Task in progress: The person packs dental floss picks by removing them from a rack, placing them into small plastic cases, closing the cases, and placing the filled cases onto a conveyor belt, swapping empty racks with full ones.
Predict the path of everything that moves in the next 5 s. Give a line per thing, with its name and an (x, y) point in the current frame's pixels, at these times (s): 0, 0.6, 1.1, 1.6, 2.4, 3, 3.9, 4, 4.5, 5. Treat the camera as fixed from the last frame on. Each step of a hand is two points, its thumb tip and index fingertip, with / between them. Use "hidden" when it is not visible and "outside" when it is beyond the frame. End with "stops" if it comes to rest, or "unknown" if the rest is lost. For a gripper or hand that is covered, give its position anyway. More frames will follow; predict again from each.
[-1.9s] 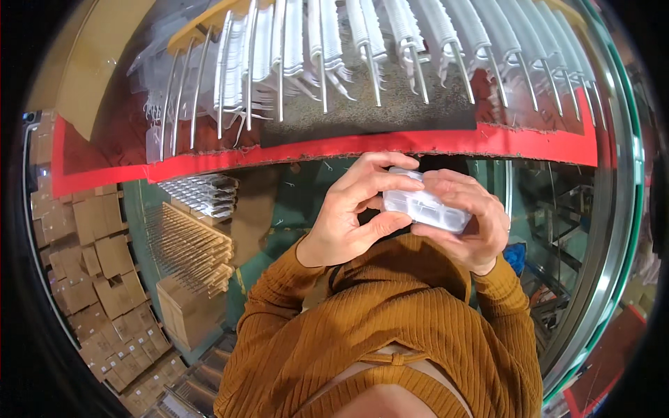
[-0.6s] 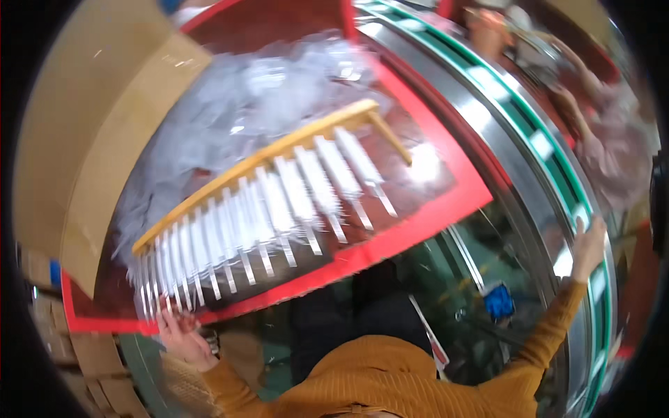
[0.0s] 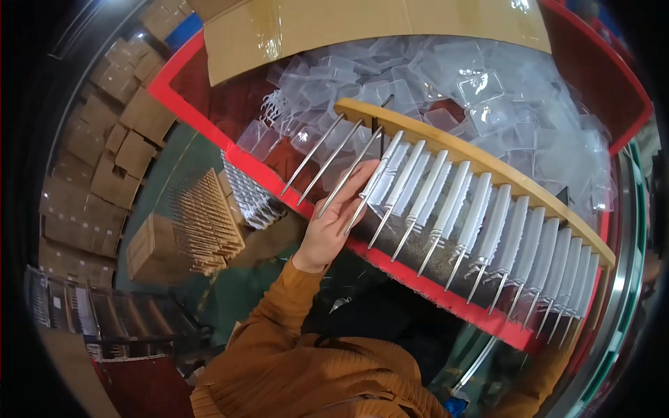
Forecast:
clear plastic case: hidden (583, 355) (423, 329) (435, 313) (429, 307) (431, 320) (426, 325) (423, 331) (465, 395) hidden
bunch of white floss picks: (378, 183) (362, 202) (399, 311) (426, 320) (421, 316) hidden hidden hidden hidden hidden
bunch of white floss picks: (396, 149) (396, 149) (396, 149) (374, 178) (333, 230) (431, 336) (426, 325) (424, 332) hidden hidden
bunch of white floss picks: (399, 196) (399, 196) (399, 196) (399, 196) (399, 196) (399, 196) (399, 196) (399, 196) (392, 231) (385, 261)
left hand: (366, 201)/(370, 163) (367, 223)/(363, 178) (391, 326)/(406, 276) (390, 331)/(398, 252) (314, 242)/(321, 199) (417, 358)/(451, 331) (410, 325)/(429, 284) (410, 337)/(431, 318) (446, 394)/(478, 382) (309, 258)/(312, 238)
right hand: (582, 268)/(590, 254) (577, 357)/(590, 346) (447, 323)/(414, 315) (464, 312)/(440, 306) (466, 304)/(441, 289) (472, 327)/(441, 305) (407, 336)/(436, 330) (414, 339)/(440, 331) (461, 405)/(481, 402) unknown

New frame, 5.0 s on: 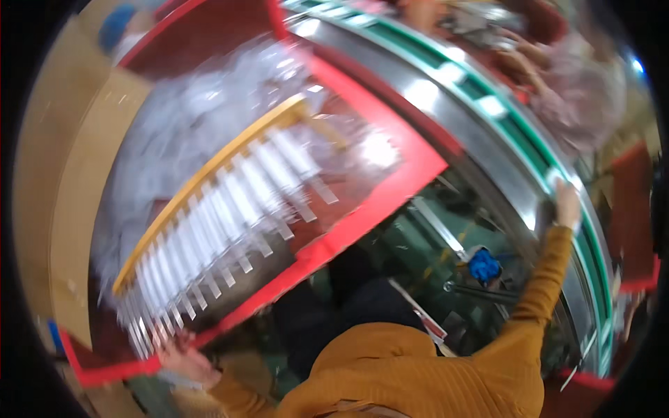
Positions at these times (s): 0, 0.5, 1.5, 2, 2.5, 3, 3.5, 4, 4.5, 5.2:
clear plastic case: hidden hidden (303, 334) (306, 328) (335, 315) (317, 323) (313, 314) (322, 320) (325, 321) (335, 333)
bunch of white floss picks: (180, 286) (207, 303) (276, 353) (304, 340) (339, 327) (321, 335) (318, 327) hidden hidden hidden
bunch of white floss picks: (128, 228) (128, 228) hidden hidden (203, 273) (213, 293) (240, 356) (329, 329) (327, 328) hidden
left hand: (166, 334)/(158, 323) (211, 320)/(189, 302) (271, 366)/(255, 334) (324, 356)/(268, 332) (179, 318)/(169, 286) (192, 341)/(181, 299) (236, 366)/(212, 345) (354, 346)/(306, 317) (327, 350)/(295, 316) (341, 335)/(332, 319)
right hand: (556, 179)/(565, 189) (382, 145)/(371, 129) (324, 361)/(313, 318) (308, 320)/(308, 316) (336, 304)/(337, 308) (313, 310)/(311, 313) (310, 304)/(303, 299) (328, 299)/(312, 301) (332, 303)/(323, 284) (345, 336)/(342, 320)

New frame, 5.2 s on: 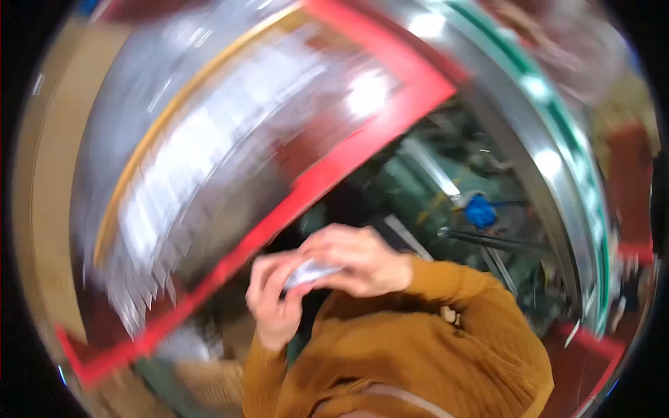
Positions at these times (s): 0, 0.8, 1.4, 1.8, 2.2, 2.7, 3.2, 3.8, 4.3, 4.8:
clear plastic case: (311, 274) (527, 218) (586, 175) hidden hidden hidden hidden hidden hidden hidden
clear plastic case: hidden (509, 108) hidden hidden hidden (431, 288) (417, 288) (437, 281) (415, 275) (433, 271)
bunch of white floss picks: hidden hidden hidden (305, 271) (334, 291) (418, 331) (422, 298) (441, 292) (423, 284) hidden
bunch of white floss picks: (133, 218) (133, 218) (133, 218) (133, 218) (133, 218) hidden hidden (296, 248) (419, 311) (444, 285)
left hand: (318, 276)/(305, 254) (529, 255)/(534, 216) (281, 329)/(261, 319) (323, 310)/(301, 293) (364, 328)/(313, 306) (434, 346)/(403, 317) (435, 309)/(395, 296) (322, 315)/(293, 280) (435, 316)/(405, 303) (457, 297)/(435, 276)
right hand: (323, 278)/(319, 255) (541, 230)/(552, 215) (598, 179)/(600, 176) (459, 104)/(453, 89) (505, 98)/(503, 87) (439, 283)/(423, 277) (421, 280)/(412, 283) (445, 258)/(436, 261) (430, 259)/(407, 261) (451, 246)/(425, 257)

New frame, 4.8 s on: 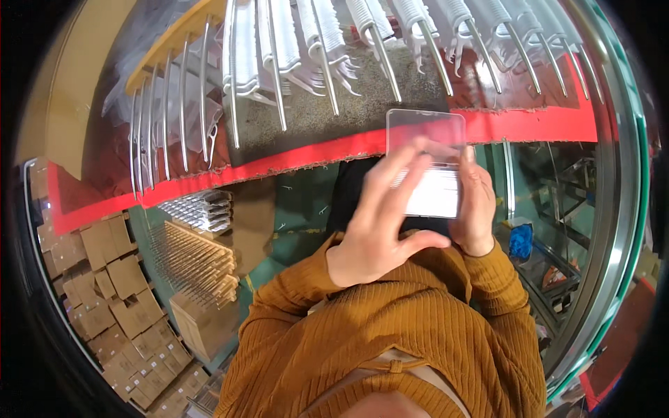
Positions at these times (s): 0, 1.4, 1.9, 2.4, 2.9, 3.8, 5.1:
clear plastic case: (426, 172) (472, 226) (621, 287) hidden hidden hidden hidden
clear plastic case: hidden (568, 68) (568, 68) (586, 159) (580, 245) (407, 319) (444, 301)
bunch of white floss picks: (241, 71) hidden hidden (323, 205) (321, 229) (417, 278) hidden
bunch of white floss picks: (240, 24) (240, 24) (240, 24) (240, 24) (240, 24) hidden (445, 279)
left hand: (439, 235)/(422, 151) (472, 241)/(487, 206) (235, 236)/(217, 213) (326, 241)/(298, 211) (342, 264)/(287, 221) (341, 282)/(281, 223) (453, 304)/(458, 270)
right hand: (472, 145)/(427, 147) (481, 245)/(510, 225) (617, 279)/(615, 287) (547, 132)/(553, 109) (589, 216)/(589, 187) (445, 260)/(425, 254) (478, 248)/(445, 237)

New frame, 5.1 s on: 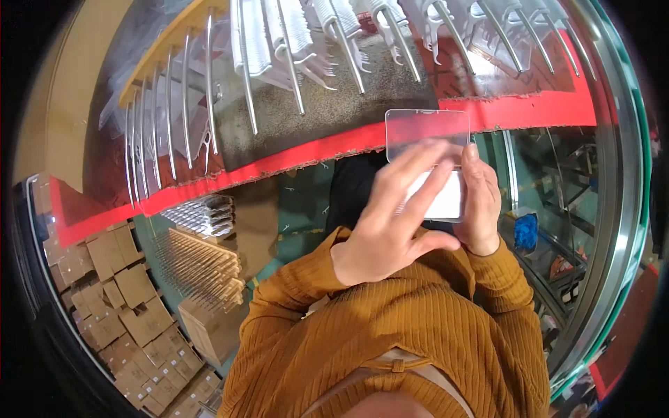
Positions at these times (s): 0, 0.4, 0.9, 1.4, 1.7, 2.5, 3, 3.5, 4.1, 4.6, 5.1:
clear plastic case: (429, 176) (427, 176) (387, 207) (564, 230) (625, 322) hidden hidden hidden hidden hidden hidden
clear plastic case: hidden hidden hidden (448, 37) (448, 37) (463, 109) (468, 186) (421, 180) (451, 190) (435, 183) (450, 186)
bunch of white floss picks: (436, 194) (426, 191) (402, 203) hidden hidden hidden hidden hidden hidden hidden hidden
bunch of white floss picks: (252, 54) (252, 54) hidden hidden hidden (308, 86) (414, 245) (418, 201) (448, 210) hidden hidden
bunch of white floss picks: (247, 15) (247, 15) (247, 15) (247, 15) (247, 15) (247, 15) (247, 15) (267, 34) (289, 58) (452, 211) (456, 205)
left hand: (451, 241)/(450, 164) (412, 228)/(386, 141) (401, 225)/(401, 180) (439, 220)/(431, 152) (212, 158)/(208, 130) (339, 127)/(274, 61) (420, 284)/(410, 192) (420, 250)/(348, 167) (275, 80)/(272, 40) (452, 231)/(461, 187) (448, 231)/(416, 153)
right hand: (477, 146)/(431, 144) (483, 139)/(477, 112) (405, 218)/(418, 182) (514, 218)/(536, 204) (619, 307)/(615, 308) (532, 69)/(530, 61) (481, 198)/(469, 183) (439, 173)/(424, 173) (470, 181)/(459, 181) (483, 164)/(439, 155) (499, 167)/(457, 156)

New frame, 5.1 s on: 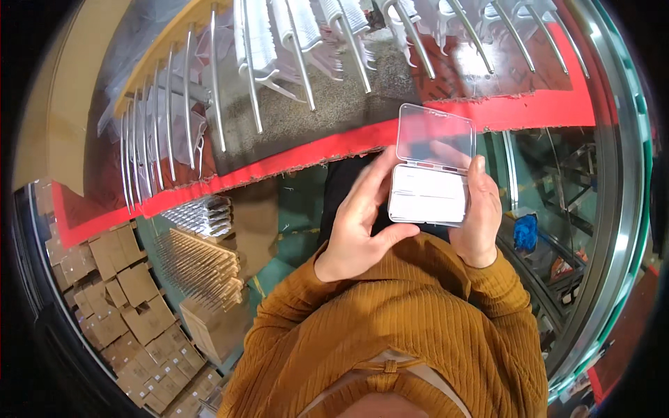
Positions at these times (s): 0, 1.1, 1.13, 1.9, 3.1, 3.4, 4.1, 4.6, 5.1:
clear plastic case: (431, 178) (428, 219) (439, 218) (645, 219) hidden hidden hidden hidden hidden
clear plastic case: hidden hidden hidden hidden (429, 272) (414, 248) (438, 252) (432, 262) (459, 270)
bunch of white floss picks: (256, 52) hidden hidden (258, 164) (394, 292) (410, 265) (437, 262) hidden hidden
bunch of white floss picks: (292, 9) (292, 9) (292, 9) (292, 9) (292, 9) (295, 37) (303, 109) (446, 267) (452, 265)
left hand: (424, 225)/(381, 141) (419, 225)/(415, 191) (429, 231)/(426, 187) (256, 218)/(228, 189) (381, 324)/(379, 248) (419, 306)/(373, 236) (275, 193)/(257, 126) (446, 299)/(460, 268) (436, 308)/(431, 245)
right hand: (480, 153)/(435, 144) (425, 239)/(446, 204) (446, 236)/(469, 206) (642, 236)/(647, 233) (446, 279)/(431, 258) (432, 243)/(417, 238) (468, 250)/(446, 229) (478, 256)/(439, 231) (512, 226)/(484, 196)

